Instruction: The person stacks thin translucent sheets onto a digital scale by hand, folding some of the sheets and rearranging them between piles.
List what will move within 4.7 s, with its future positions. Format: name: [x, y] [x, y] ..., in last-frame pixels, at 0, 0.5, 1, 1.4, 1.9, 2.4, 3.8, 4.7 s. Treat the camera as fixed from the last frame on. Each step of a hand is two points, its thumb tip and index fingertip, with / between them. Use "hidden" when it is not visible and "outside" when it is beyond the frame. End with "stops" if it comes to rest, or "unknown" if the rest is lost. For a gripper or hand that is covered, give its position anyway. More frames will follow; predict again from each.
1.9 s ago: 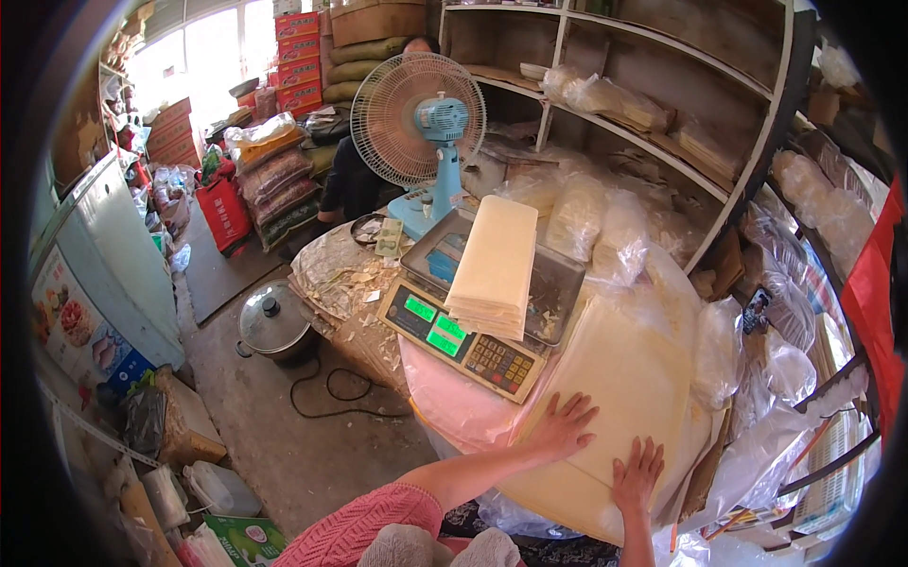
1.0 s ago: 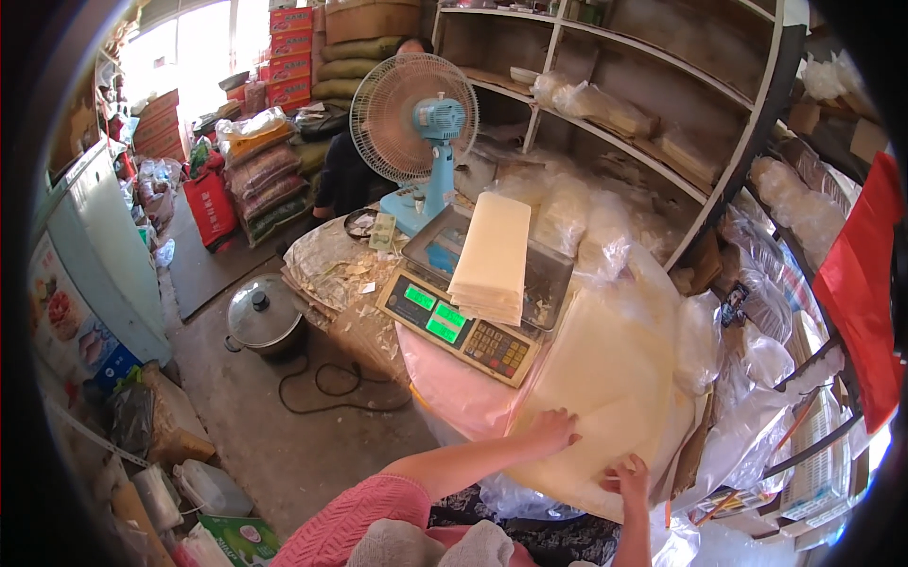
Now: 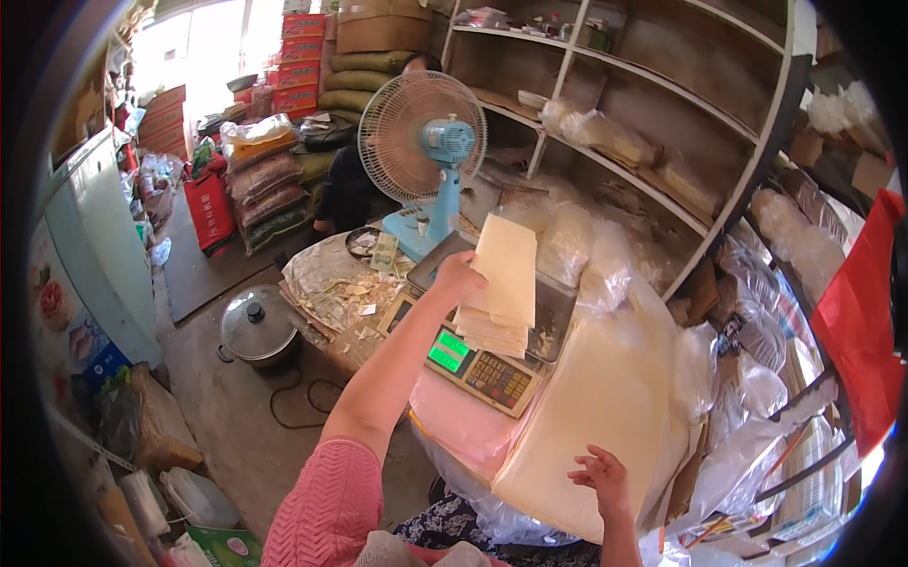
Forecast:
thin pale yellow sheet: [596, 414] [596, 414] [596, 414] [596, 414] [596, 414] [600, 439] [691, 369] [611, 447]
left hand: [488, 283]/[478, 254] [501, 251]/[483, 250] [505, 411]/[506, 378] [504, 494]/[507, 455] [501, 497]/[510, 453] [501, 499]/[513, 455] [570, 465]/[578, 428] [531, 468]/[545, 468]
right hand: [591, 458]/[591, 446] [533, 317]/[531, 310] [548, 531]/[565, 487] [566, 523]/[558, 500] [557, 516]/[557, 505] [548, 489]/[548, 483] [741, 401]/[748, 387] [623, 540]/[622, 518]

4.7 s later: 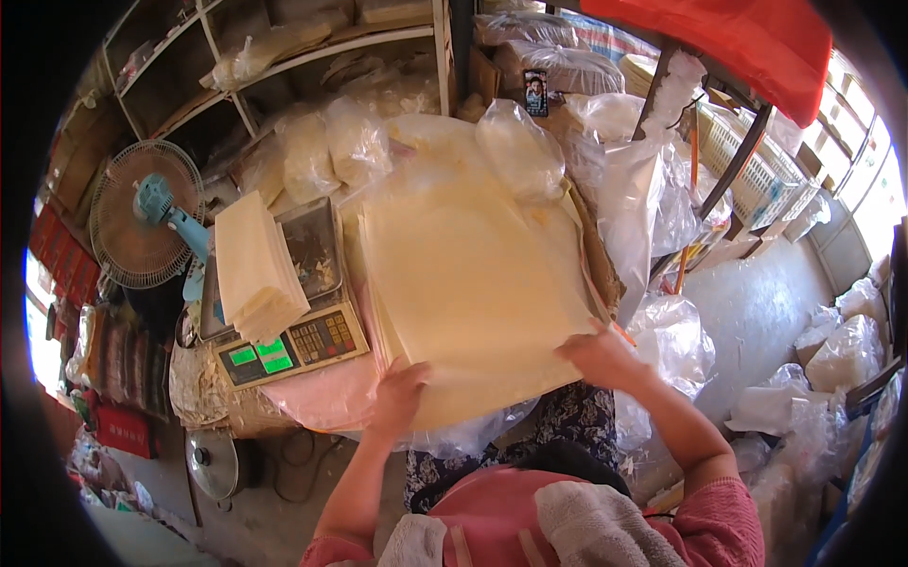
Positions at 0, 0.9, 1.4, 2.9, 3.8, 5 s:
thin pale yellow sheet: [475, 298] [460, 273] [458, 277] [460, 308] [458, 308] [245, 252]
left hand: [424, 381]/[434, 370] [453, 354]/[436, 320] [450, 370]/[441, 339] [426, 365]/[423, 337] [440, 320]/[416, 292] [318, 350]/[287, 328]
right hand: [578, 367]/[555, 349] [538, 273]/[549, 254] [515, 324]/[508, 298] [519, 361]/[507, 312] [500, 309]/[500, 278] [465, 400]/[456, 388]

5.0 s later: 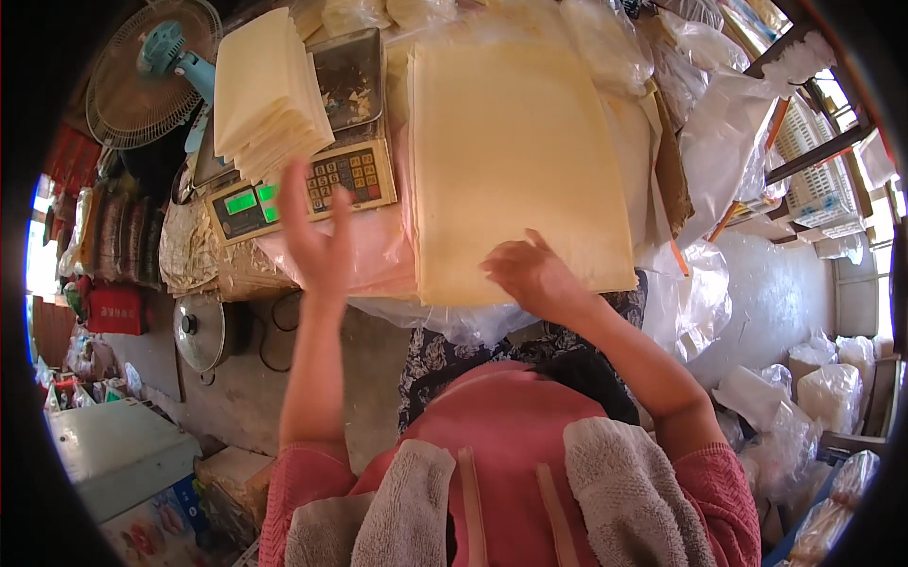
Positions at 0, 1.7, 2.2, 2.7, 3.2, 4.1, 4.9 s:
thin pale yellow sheet: [518, 170] outside [567, 123] [534, 165] [529, 141] [523, 146] [515, 183]
left hand: [334, 189]/[298, 158] [484, 208]/[479, 157] [466, 204]/[465, 164] [423, 256]/[438, 246] [457, 192]/[438, 153] [435, 232]/[441, 209] [461, 231]/[446, 194]
right hand: [499, 280]/[492, 264] outside [597, 240]/[569, 205] [667, 289]/[660, 263] [605, 160]/[616, 149] [527, 212]/[524, 172] [576, 222]/[580, 210]

